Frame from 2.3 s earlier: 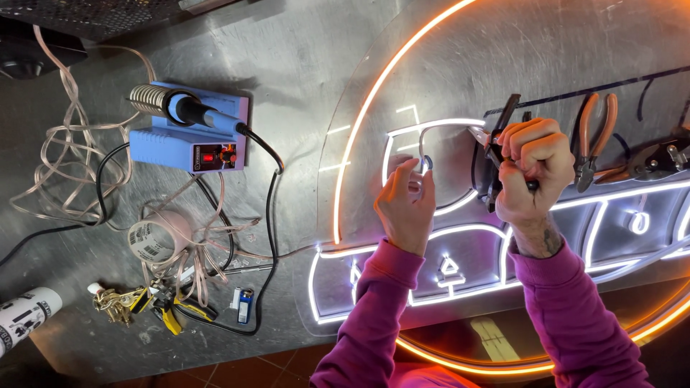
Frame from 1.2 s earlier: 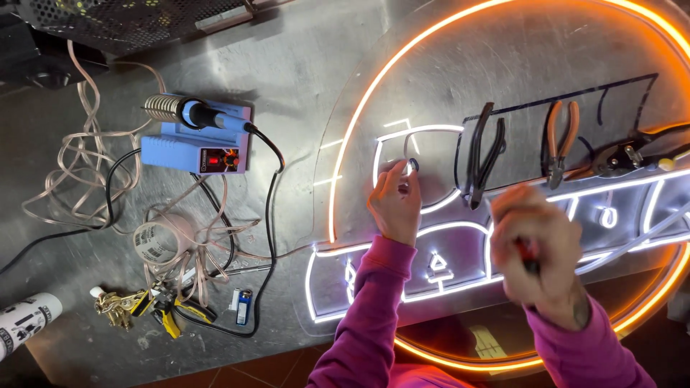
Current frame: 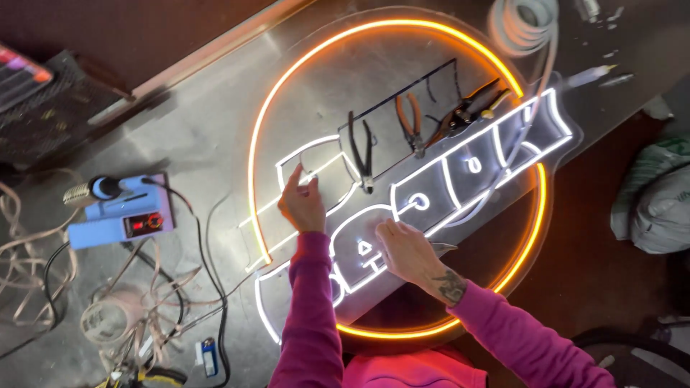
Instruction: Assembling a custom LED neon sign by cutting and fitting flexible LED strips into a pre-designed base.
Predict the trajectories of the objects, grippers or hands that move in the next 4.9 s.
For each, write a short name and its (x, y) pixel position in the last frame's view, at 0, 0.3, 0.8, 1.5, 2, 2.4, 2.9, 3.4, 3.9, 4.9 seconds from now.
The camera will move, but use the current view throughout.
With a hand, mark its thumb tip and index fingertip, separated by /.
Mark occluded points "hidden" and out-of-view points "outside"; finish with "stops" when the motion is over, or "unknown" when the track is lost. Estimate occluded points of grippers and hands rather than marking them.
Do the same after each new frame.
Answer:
small glue bottle: (588, 77) (588, 77) (523, 100) (416, 140) (352, 156) (349, 160) (343, 161) stops
left hand: (315, 179)/(299, 165) (313, 178)/(296, 164) (322, 175)/(312, 175) (322, 174)/(318, 175) (314, 177)/(310, 173) (311, 179)/(312, 177) stops
right hand: (388, 247)/(384, 241) (444, 186)/(451, 181) unknown

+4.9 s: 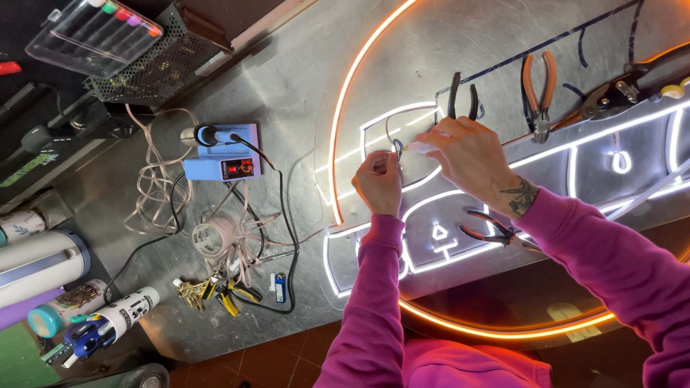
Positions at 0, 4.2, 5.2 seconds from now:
left hand: (392, 158)/(394, 158) (407, 149)/(407, 152) (403, 143)/(404, 146)
right hand: (431, 152)/(422, 141) outside (504, 165)/(498, 154)

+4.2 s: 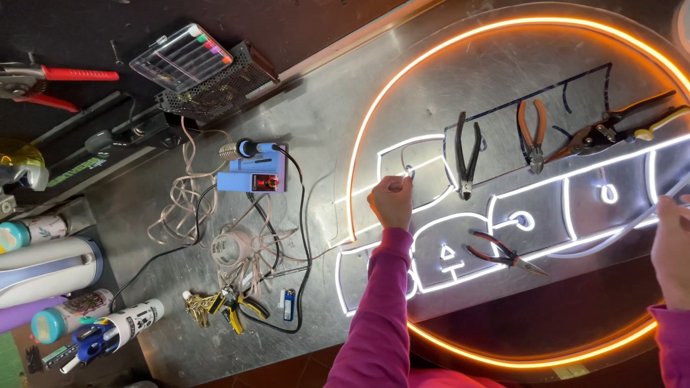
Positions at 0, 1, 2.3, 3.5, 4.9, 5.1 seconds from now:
yellow and black screwdriver: (217, 303) (217, 303) (217, 303) hidden (480, 106) (480, 105)
left hand: (407, 180)/(406, 183) (403, 176)/(404, 179) (411, 175)/(412, 185) (407, 185)/(412, 191) (423, 177)/(426, 180) (427, 176)/(425, 178)
right hand: (670, 199)/(678, 199) (490, 198)/(484, 188) (467, 243)/(466, 228) (232, 313)/(232, 313) (493, 90)/(502, 66) (488, 90)/(495, 69)

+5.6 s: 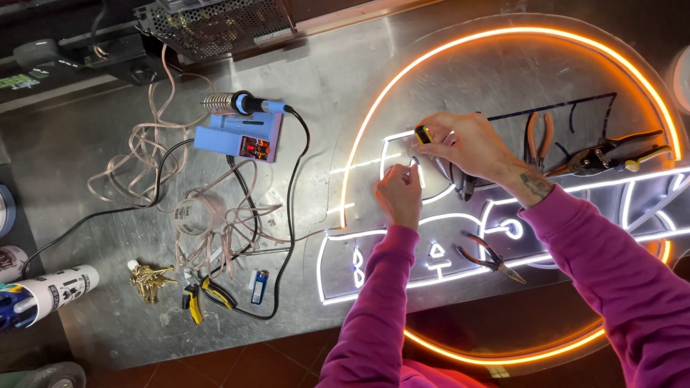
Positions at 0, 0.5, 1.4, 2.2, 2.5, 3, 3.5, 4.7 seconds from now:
yellow and black screwdriver: (425, 137) (412, 142) (398, 157) (397, 159) (398, 158) (398, 158) (398, 163) (406, 163)
left hand: (411, 168)/(410, 170) (411, 168)/(410, 172) (414, 171)/(410, 176) (413, 171)/(408, 177) (412, 170)/(407, 176) (407, 173)/(408, 175) (407, 174)/(408, 177) (386, 247)/(389, 239)
right hand: (422, 152)/(419, 125) (405, 155)/(413, 133) (397, 169)/(401, 156) (404, 167)/(405, 158) (407, 164)/(407, 160) (406, 168)/(405, 161) (404, 172)/(407, 167) (495, 171)/(490, 170)

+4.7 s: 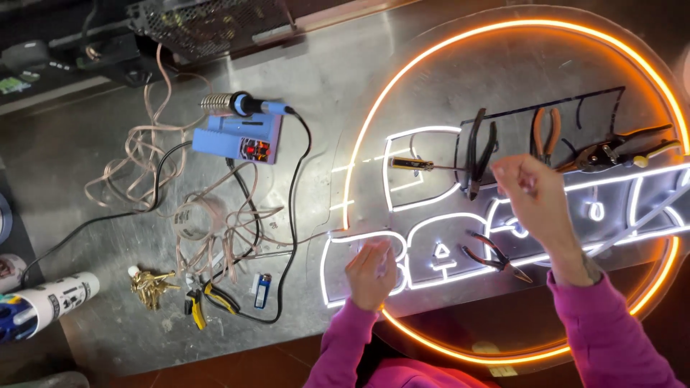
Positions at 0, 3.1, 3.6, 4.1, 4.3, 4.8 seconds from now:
red and black needle-nose pliers: (500, 260) (500, 260) (500, 260) (500, 260) (500, 260) (486, 276)
left hand: (389, 251)/(392, 243) outside outside outside outside outside

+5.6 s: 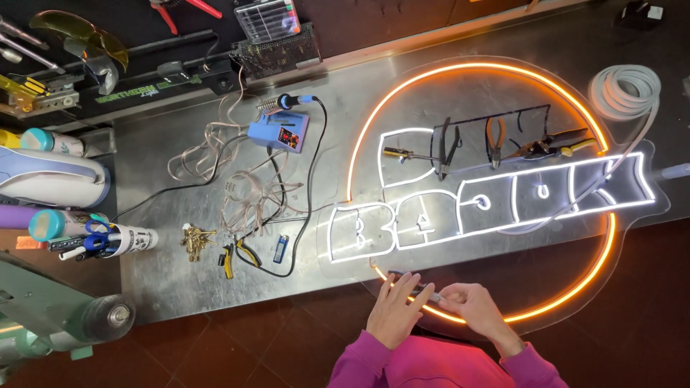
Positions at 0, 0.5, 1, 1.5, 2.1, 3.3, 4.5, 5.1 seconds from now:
red and black needle-nose pliers: (418, 290) (397, 309) (309, 295) (299, 279) (295, 266) stops
short white LED strip piece: hidden hidden (274, 242) (274, 242) hidden hidden (420, 293) hidden
left hand: (417, 313)/(428, 287) (389, 316)/(391, 294) (307, 305)/(305, 288) (298, 288)/(297, 271) (278, 239)/(277, 230) (273, 238)/(275, 230) (416, 302)/(417, 301) (404, 299)/(406, 288)
right hand: (442, 304)/(442, 302) (417, 312)/(412, 308) (421, 303)/(417, 294) (416, 306)/(413, 298) (421, 304)/(419, 297) (425, 304)/(423, 295) (426, 299)/(424, 301) (427, 284)/(430, 256)

